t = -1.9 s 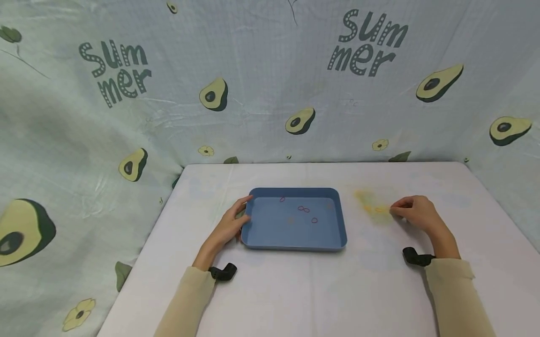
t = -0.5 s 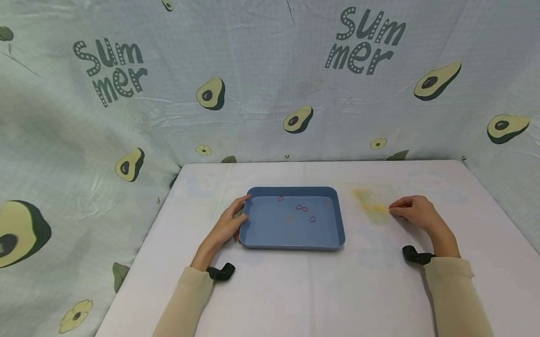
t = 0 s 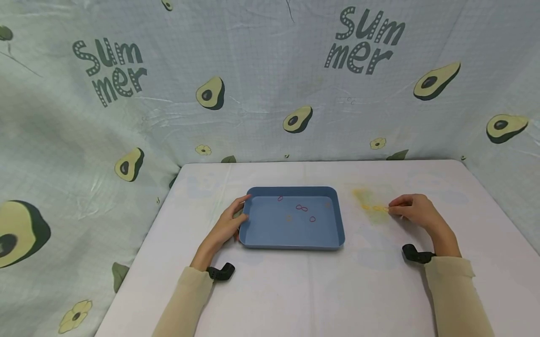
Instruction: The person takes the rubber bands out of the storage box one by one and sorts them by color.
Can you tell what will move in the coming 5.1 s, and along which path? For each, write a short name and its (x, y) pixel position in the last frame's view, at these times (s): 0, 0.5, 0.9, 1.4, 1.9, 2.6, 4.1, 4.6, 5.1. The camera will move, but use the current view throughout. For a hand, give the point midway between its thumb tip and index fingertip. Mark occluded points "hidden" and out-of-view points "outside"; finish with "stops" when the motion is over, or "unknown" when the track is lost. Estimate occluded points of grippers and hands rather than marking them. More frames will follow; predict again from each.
right hand: (384, 208) (382, 200) (372, 196) (362, 196) (347, 196) (325, 193) (287, 214) stops

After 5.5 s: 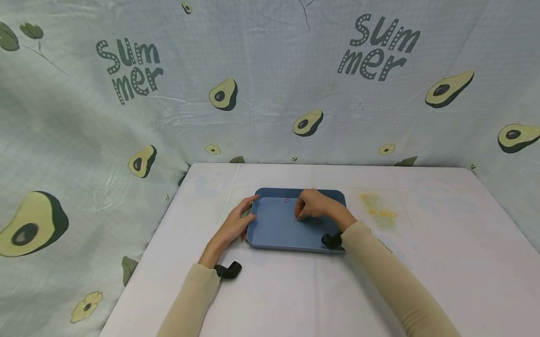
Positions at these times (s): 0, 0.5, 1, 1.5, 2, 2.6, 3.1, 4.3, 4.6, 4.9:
orange rubber band: (297, 219) (299, 218) (305, 211) (318, 204) (339, 202) (371, 207) (389, 210) (405, 213) stops
right hand: (293, 218) (294, 217) (300, 209) (315, 204) (338, 202) (367, 206) (386, 206) (404, 212) stops

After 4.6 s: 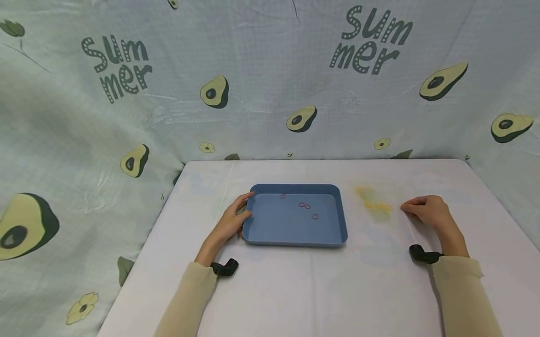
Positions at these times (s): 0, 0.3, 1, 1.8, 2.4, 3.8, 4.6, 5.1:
right hand: (399, 206) (399, 206) (400, 205) (404, 203) (398, 195) (371, 192) (326, 196) (324, 201)

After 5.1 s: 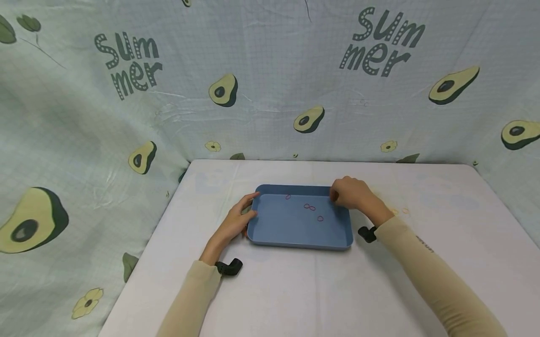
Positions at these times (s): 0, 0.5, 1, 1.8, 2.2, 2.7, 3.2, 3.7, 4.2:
orange rubber band: hidden hidden (334, 204) (336, 203) (345, 199) (370, 198) (386, 199) (400, 202) (411, 206)

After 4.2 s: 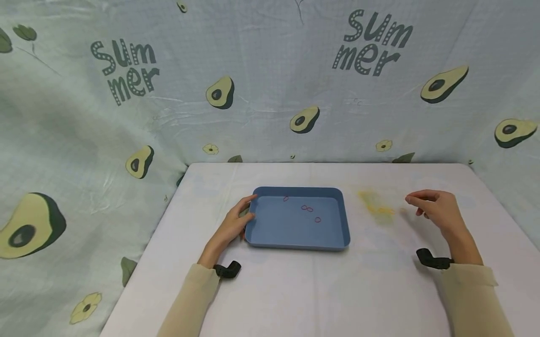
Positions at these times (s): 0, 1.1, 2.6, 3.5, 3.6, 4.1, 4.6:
right hand: (403, 198) (411, 209) (414, 208) (413, 203) (412, 202) (411, 198) (408, 194)

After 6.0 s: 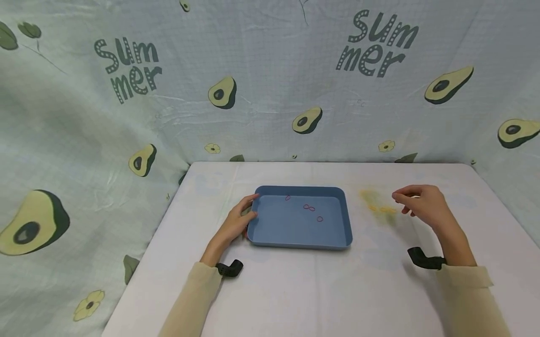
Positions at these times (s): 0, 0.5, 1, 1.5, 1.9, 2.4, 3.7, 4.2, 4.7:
right hand: (389, 194) (364, 193) (336, 191) (316, 199) (312, 206) (316, 213) stops

